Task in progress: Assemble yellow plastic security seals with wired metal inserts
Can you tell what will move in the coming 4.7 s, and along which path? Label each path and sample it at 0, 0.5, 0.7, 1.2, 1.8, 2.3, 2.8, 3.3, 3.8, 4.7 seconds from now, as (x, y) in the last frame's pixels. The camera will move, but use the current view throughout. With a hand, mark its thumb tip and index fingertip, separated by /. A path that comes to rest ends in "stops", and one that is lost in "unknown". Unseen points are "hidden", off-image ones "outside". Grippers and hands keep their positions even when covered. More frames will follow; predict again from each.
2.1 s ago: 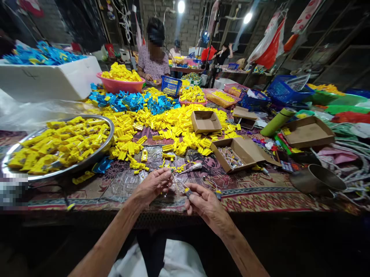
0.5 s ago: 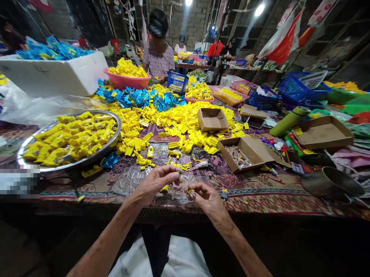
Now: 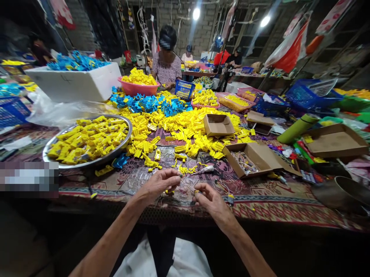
small grey motor with yellow cap and wires: (196, 194) (197, 198) (195, 199) (194, 200) (252, 203) (257, 201) (261, 199) stops
small grey motor with yellow cap and wires: (231, 199) (231, 199) (231, 199) (231, 199) (231, 199) (231, 199) (229, 198) (222, 199) stops
left hand: (182, 179)/(182, 180) (190, 187)/(190, 190) (192, 190)/(193, 193) (191, 186)/(189, 187) (202, 187)/(198, 186) (199, 190)/(197, 191) (228, 184)/(229, 184) (224, 185)/(224, 188) (223, 183)/(226, 187) (223, 181)/(224, 188)
right hand: (193, 193)/(194, 190) (198, 179)/(192, 188) (193, 188)/(189, 193) (189, 192)/(191, 201) (246, 188)/(246, 196) (250, 188)/(248, 188) (235, 195)/(231, 196) (245, 162)/(244, 164) (241, 161)/(235, 159) (249, 156)/(243, 155)

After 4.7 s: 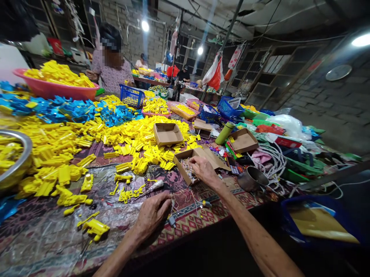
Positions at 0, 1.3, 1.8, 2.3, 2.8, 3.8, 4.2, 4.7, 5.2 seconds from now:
small grey motor with yellow cap and wires: hidden (195, 172) (194, 173) (204, 170) (169, 190) (137, 217) (134, 217) (126, 214) (114, 229)
left hand: (169, 199)/(172, 205) (170, 200)/(172, 205) (170, 200)/(172, 207) (171, 197)/(174, 199) (168, 193)/(171, 188) (134, 209)/(139, 206) (132, 210)/(136, 208) (116, 208)/(116, 206) (105, 202)/(107, 197)
right hand: (193, 164)/(189, 164) (199, 166)/(201, 168) (197, 164)/(198, 166) (212, 163)/(212, 162) (177, 187)/(175, 190) (139, 211)/(140, 207) (132, 212)/(134, 206) (148, 194)/(142, 198) (113, 234)/(108, 227)

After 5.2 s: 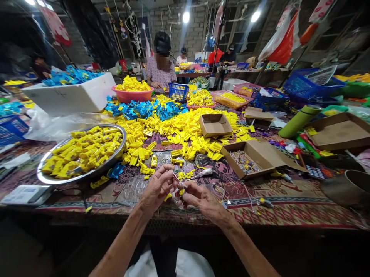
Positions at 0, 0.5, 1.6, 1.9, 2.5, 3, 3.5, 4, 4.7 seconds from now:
small grey motor with yellow cap and wires: (182, 193) (182, 199) (193, 201) (193, 198) (195, 203) (234, 201) (265, 200) (274, 201) (285, 203)
left hand: (175, 173)/(174, 170) (172, 176)/(173, 172) (178, 179)/(177, 179) (181, 185)/(182, 180) (189, 189)/(192, 186) (186, 186)/(185, 185) (198, 189)/(195, 184) (196, 192)/(192, 191) (192, 192)/(190, 190)
right hand: (183, 196)/(177, 191) (183, 201)/(176, 193) (185, 201)/(184, 197) (193, 194)/(189, 192) (191, 189)/(182, 190) (189, 193)/(187, 200) (265, 188)/(262, 195) (271, 188)/(269, 189) (242, 157)/(239, 157)

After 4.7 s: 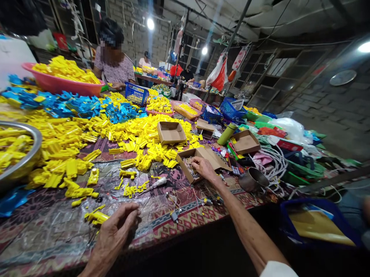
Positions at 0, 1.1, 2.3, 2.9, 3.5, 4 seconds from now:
small grey motor with yellow cap and wires: hidden (197, 170) (161, 199) (163, 191) (170, 191) (171, 188)
left hand: (139, 212)/(139, 209) (140, 212)/(139, 209) (166, 186)/(166, 182) (168, 173)/(165, 175) (177, 175)/(173, 174) (177, 173)/(174, 171)
right hand: (192, 164)/(190, 164) (207, 154)/(207, 154) (162, 183)/(162, 178) (183, 184)/(175, 180) (186, 179)/(183, 182) (190, 171)/(188, 175)

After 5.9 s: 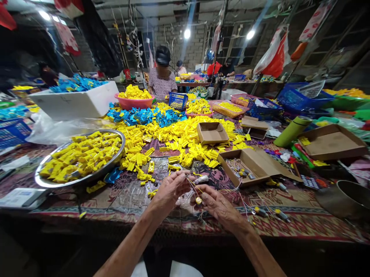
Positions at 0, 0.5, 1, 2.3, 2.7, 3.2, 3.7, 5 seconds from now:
small grey motor with yellow cap and wires: (198, 201) (178, 198) (174, 202) (168, 211) (167, 211) (166, 212) (167, 212) (168, 204)
left hand: (186, 174)/(189, 173) (182, 178)/(186, 177) (170, 174)/(172, 173) (161, 185)/(163, 182) (160, 185)/(163, 183) (160, 185)/(163, 183) (162, 186)/(166, 184) (170, 184)/(171, 182)
right hand: (202, 193)/(194, 192) (192, 183)/(183, 181) (181, 204)/(175, 194) (171, 212)/(167, 205) (169, 214)/(165, 206) (169, 215)/(168, 209) (172, 215)/(170, 213) (174, 190)/(166, 197)

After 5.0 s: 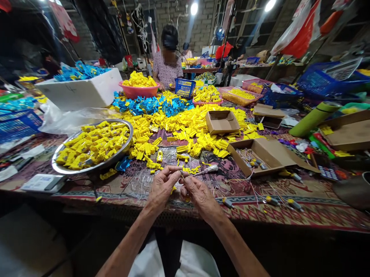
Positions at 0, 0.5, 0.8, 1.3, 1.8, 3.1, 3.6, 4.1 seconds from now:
small grey motor with yellow cap and wires: (184, 191) (198, 205) hidden hidden hidden (316, 203) stops
small grey motor with yellow cap and wires: hidden hidden hidden hidden hidden (261, 157) (204, 200) (198, 199)
left hand: (182, 172)/(182, 170) (188, 183)/(186, 176) (187, 184)/(182, 177) (196, 189)/(194, 184) (198, 187)/(195, 184) (197, 184)/(194, 181) (189, 165)/(190, 164) (194, 181)/(195, 182)
right hand: (186, 178)/(178, 184) (188, 186)/(188, 196) (188, 191)/(189, 198) (295, 187)/(294, 196) (295, 184)/(294, 190) (273, 139)/(272, 143) (203, 185)/(199, 172) (193, 188)/(191, 174)

